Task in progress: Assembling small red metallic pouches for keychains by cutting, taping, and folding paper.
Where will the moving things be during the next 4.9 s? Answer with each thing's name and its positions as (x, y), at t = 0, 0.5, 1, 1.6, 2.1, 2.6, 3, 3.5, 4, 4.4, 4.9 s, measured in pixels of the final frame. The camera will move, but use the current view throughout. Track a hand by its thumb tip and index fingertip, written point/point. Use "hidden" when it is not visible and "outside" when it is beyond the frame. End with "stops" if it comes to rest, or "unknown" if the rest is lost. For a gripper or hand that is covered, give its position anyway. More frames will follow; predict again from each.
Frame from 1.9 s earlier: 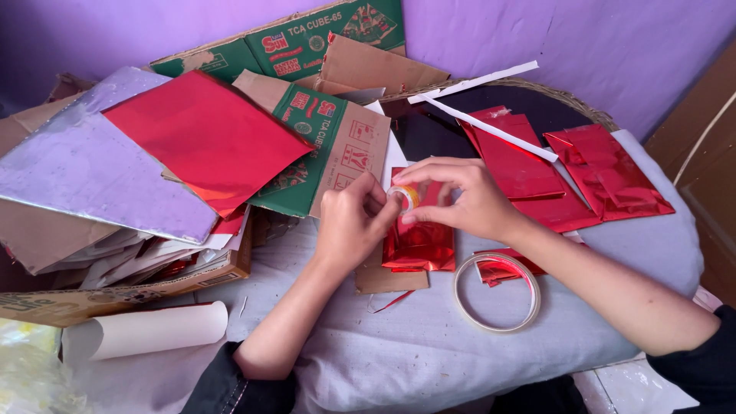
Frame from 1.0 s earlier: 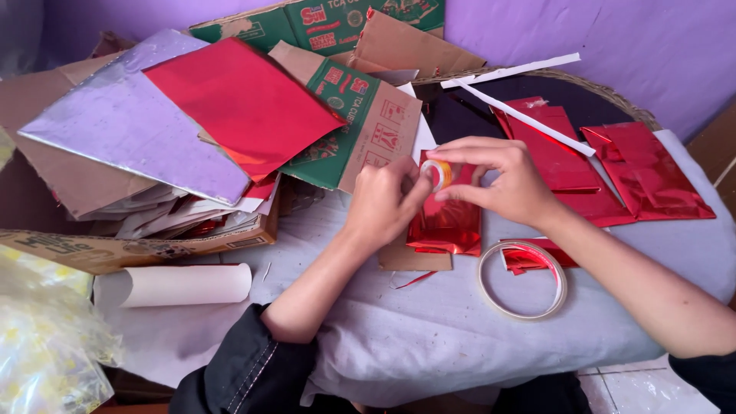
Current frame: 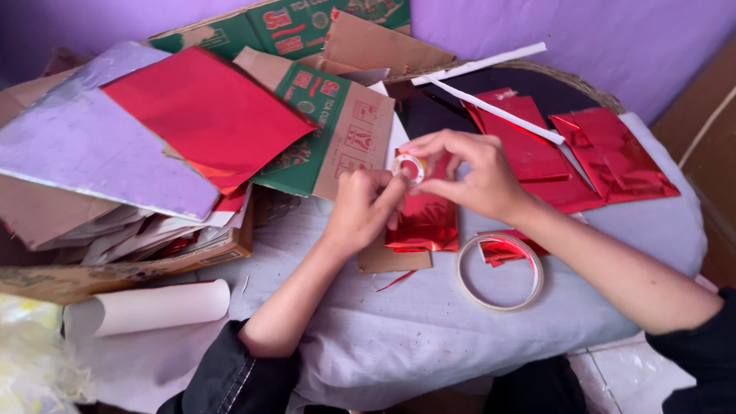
small yellowish tape roll: (411, 169) (407, 171) (401, 177) (402, 177) (409, 180) (405, 181) (406, 181) (381, 165) (299, 247) stops
large white tape roll: (500, 271) (500, 271) (500, 271) (500, 271) (500, 271) (500, 271) (500, 271) (498, 275) (471, 233) (448, 189) (468, 195)
large red foil sheet: (210, 115) (210, 115) (210, 115) (210, 115) (210, 115) (210, 115) (210, 115) (210, 115) (210, 115) (210, 115) (184, 114)
green and brown printed cardboard piece: (325, 127) (325, 127) (325, 127) (325, 127) (325, 127) (325, 127) (325, 127) (325, 127) (325, 127) (325, 127) (314, 116)
silvery lavender foil sheet: (92, 140) (92, 140) (92, 140) (92, 140) (92, 140) (92, 140) (92, 140) (92, 140) (92, 140) (92, 140) (69, 145)
left hand: (405, 178)/(402, 216) (400, 167)/(393, 173) (399, 176)/(396, 175) (395, 178)/(389, 184) (408, 182)/(399, 177) (403, 184)/(399, 199) (399, 181)/(399, 214) (373, 164)/(354, 178) (274, 229)/(285, 217) (395, 188)/(390, 176) (304, 150)/(325, 132)
right hand: (411, 186)/(415, 154) (418, 176)/(416, 161) (405, 193)/(403, 163) (408, 186)/(409, 181) (409, 197)/(406, 164) (410, 188)/(416, 182) (407, 194)/(409, 171) (484, 267)/(466, 231) (455, 211)/(444, 203) (438, 159)/(452, 148) (460, 177)/(457, 173)

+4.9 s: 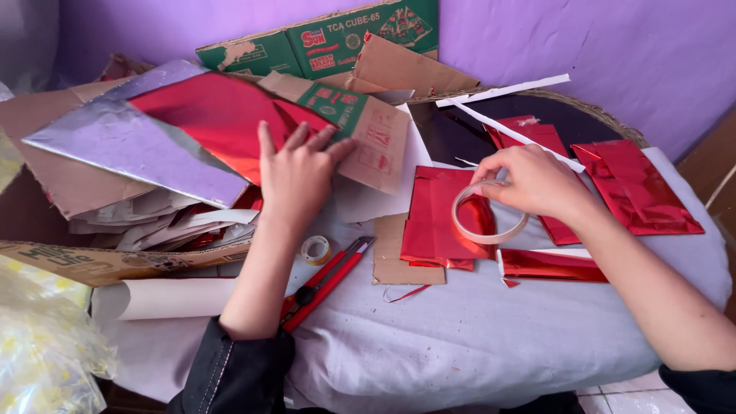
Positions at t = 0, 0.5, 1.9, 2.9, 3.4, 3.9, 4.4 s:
large white tape roll: (490, 212) (495, 214) hidden (508, 219) stops
large red foil sheet: (228, 118) (71, 143) (132, 162) stops
green and brown printed cardboard piece: (345, 127) (200, 108) (178, 116) stops
silvery lavender foil sheet: (127, 140) (286, 113) (259, 113) stops
small brown cardboard rectangle: (399, 254) (399, 254) (399, 254) (401, 239) (404, 242) (407, 229) (407, 222)
red foil pouch with open seam: (446, 215) (446, 215) (484, 252) (490, 225) stops
left hand: (333, 158)/(353, 143) (212, 145)/(217, 137) (317, 128)/(305, 95) (327, 169)/(323, 155) (376, 189)/(390, 164) (383, 196)/(381, 179) (410, 262)/(420, 216)
right hand: (482, 193)/(480, 190) (486, 196)/(485, 192) (417, 236)/(421, 211) (415, 273)/(408, 240) (421, 286)/(404, 255) (417, 277)/(402, 257) (466, 194)/(471, 174)

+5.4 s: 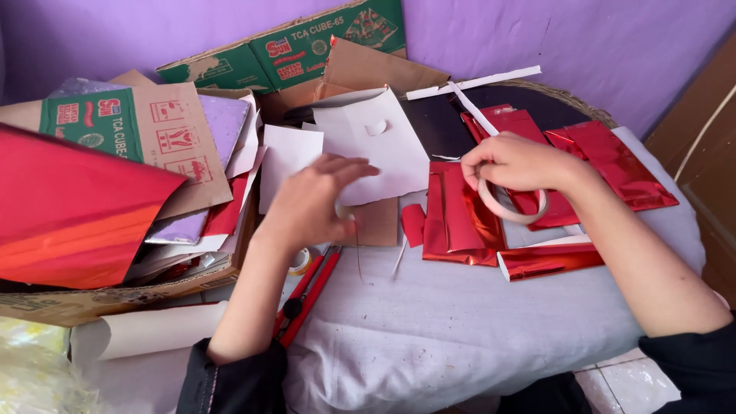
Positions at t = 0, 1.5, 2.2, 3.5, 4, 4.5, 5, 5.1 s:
large white tape roll: (512, 193) (486, 171) (520, 198) (516, 210) (524, 190) (507, 209) (512, 216) (511, 215)
white-backed red foil sheet: (370, 147) (391, 188) (406, 223) (446, 201) (400, 162) (385, 179) (298, 105) (307, 136)
small brown cardboard rectangle: (370, 223) (370, 223) hidden (478, 256) (430, 217) (377, 199) (318, 180) (322, 201)
thin red foil sliver: (399, 258) (381, 313) (368, 316) stops
left hand: (345, 224)/(369, 175) (381, 287)/(384, 243) (390, 222)/(354, 195) (435, 270)/(434, 209) (420, 250)/(405, 201) (400, 248)/(384, 211) (214, 144)/(170, 102) (221, 136)/(148, 95)
right hand: (486, 175)/(479, 194) (487, 142)/(471, 153) (464, 171)/(470, 196) (454, 197)/(465, 177) (491, 144)/(474, 149) (466, 169)/(442, 130) (474, 179)/(444, 179) (475, 179)/(446, 179)

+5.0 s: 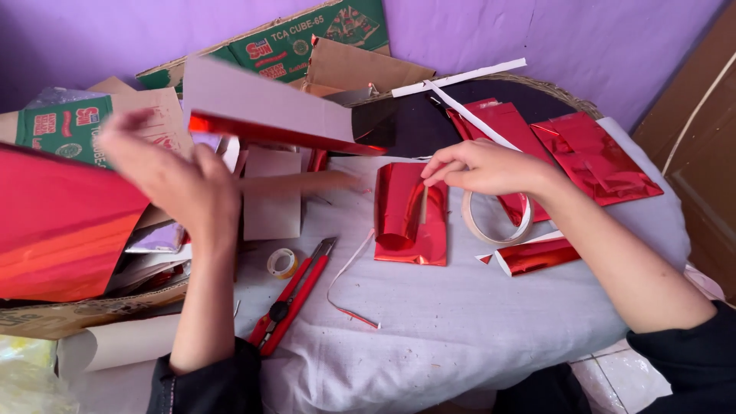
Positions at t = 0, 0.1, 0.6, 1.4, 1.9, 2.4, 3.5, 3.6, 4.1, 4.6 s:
large white tape roll: (497, 214) (496, 214) (497, 212) (465, 106) (394, 189) (372, 201) (386, 199) (373, 200) (384, 186) (375, 182)
white-backed red foil sheet: (276, 109) (285, 141) (331, 131) (287, 128) (349, 135) stops
small brown cardboard rectangle: (299, 184) (302, 206) (336, 196) (259, 225) stops
small curled red foil piece: (398, 207) (398, 207) (360, 198) (298, 183) (261, 201) stops
left hand: (193, 151)/(144, 110) (198, 143)/(118, 103) (352, 200)/(329, 192) (295, 167)/(266, 167) (387, 200)/(395, 206) (391, 213)/(377, 222) (387, 213)/(384, 218) (389, 216)/(378, 226) (384, 208)/(371, 218) (384, 199)/(393, 195)
right hand: (459, 179)/(430, 179) (460, 178)/(431, 179) (455, 178)/(439, 187) (487, 91)/(472, 79) (417, 189)/(413, 179) (401, 219)/(410, 226) (406, 206)/(411, 205) (402, 206)/(404, 198) (417, 175)/(405, 156) (412, 169)/(412, 158)

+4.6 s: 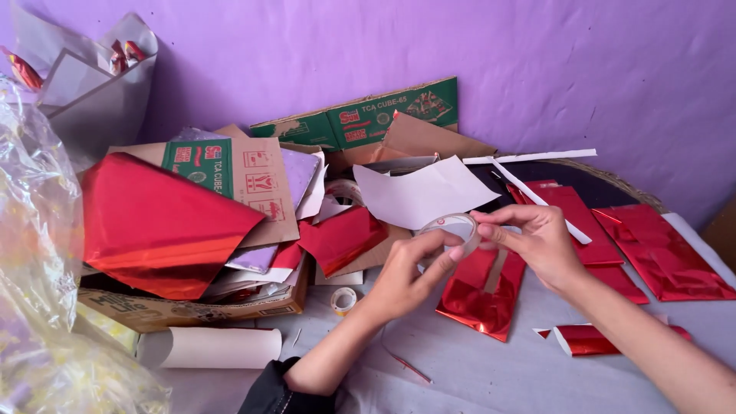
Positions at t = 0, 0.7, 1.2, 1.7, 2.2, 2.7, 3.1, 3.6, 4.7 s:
large white tape roll: (449, 237) (452, 247) (460, 259) (449, 262) (446, 259) (449, 257) (457, 243) (463, 271) (449, 305)
left hand: (460, 254)/(467, 251) (429, 226)/(437, 249) (431, 226)/(448, 254) (423, 215)/(432, 252) (405, 209)/(427, 248) (449, 237)/(440, 219) (478, 278)/(464, 232) (471, 252)/(460, 229) (464, 240)/(462, 234)
right hand: (483, 229)/(482, 219) (471, 261)/(473, 237) (473, 259)/(493, 269) (484, 270)/(477, 254) (480, 245)/(474, 234) (467, 240)/(463, 238) (477, 226)/(476, 231) (486, 223)/(483, 227) (451, 271)/(458, 261)

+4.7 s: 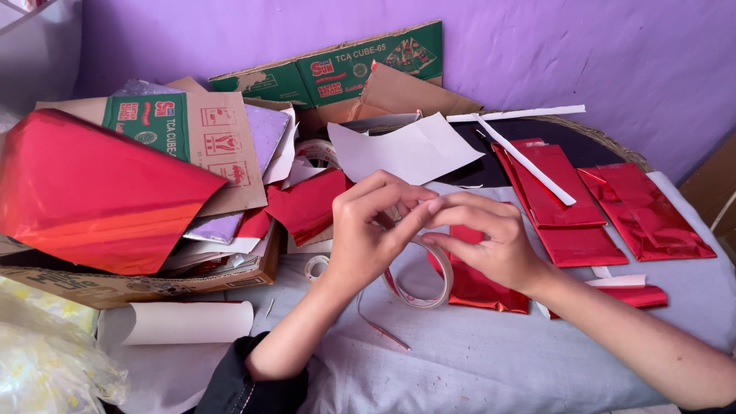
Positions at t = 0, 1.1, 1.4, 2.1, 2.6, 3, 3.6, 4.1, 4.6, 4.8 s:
large white tape roll: (419, 274) (431, 249) (432, 247) (435, 246) (431, 242) (433, 242) (429, 245) (430, 242) (438, 237) (438, 236)
red utility knife: hidden (335, 291) (342, 295) (345, 291) (305, 275) (331, 295) (325, 309) stops
white-backed red foil sheet: (403, 149) (403, 149) (403, 149) (403, 149) (403, 149) (403, 149) (425, 151) (434, 146) (450, 137) (446, 134)
small brown cardboard rectangle: (308, 239) (308, 239) (308, 239) (308, 239) (308, 239) (308, 239) (350, 168) (363, 156) (393, 165) (402, 147)
small curled red foil piece: (307, 205) (307, 205) (307, 205) (307, 205) (307, 205) (307, 205) (318, 119) (325, 122) (331, 135) (335, 131)
left hand: (436, 205)/(433, 198) (325, 316)/(306, 287) (327, 325)/(312, 286) (349, 320)/(338, 274) (299, 298)/(302, 260) (333, 309)/(331, 294) (359, 207)/(340, 173) (340, 179)/(343, 154) (361, 194)/(351, 183) (369, 198)/(374, 160)
right hand: (422, 238)/(430, 227) (443, 224)/(435, 182) (445, 219)/(434, 180) (447, 216)/(436, 179) (445, 214)/(437, 175) (445, 208)/(439, 170) (444, 210)/(438, 174) (445, 207)/(440, 172) (449, 199)/(442, 167) (451, 198)/(443, 168)

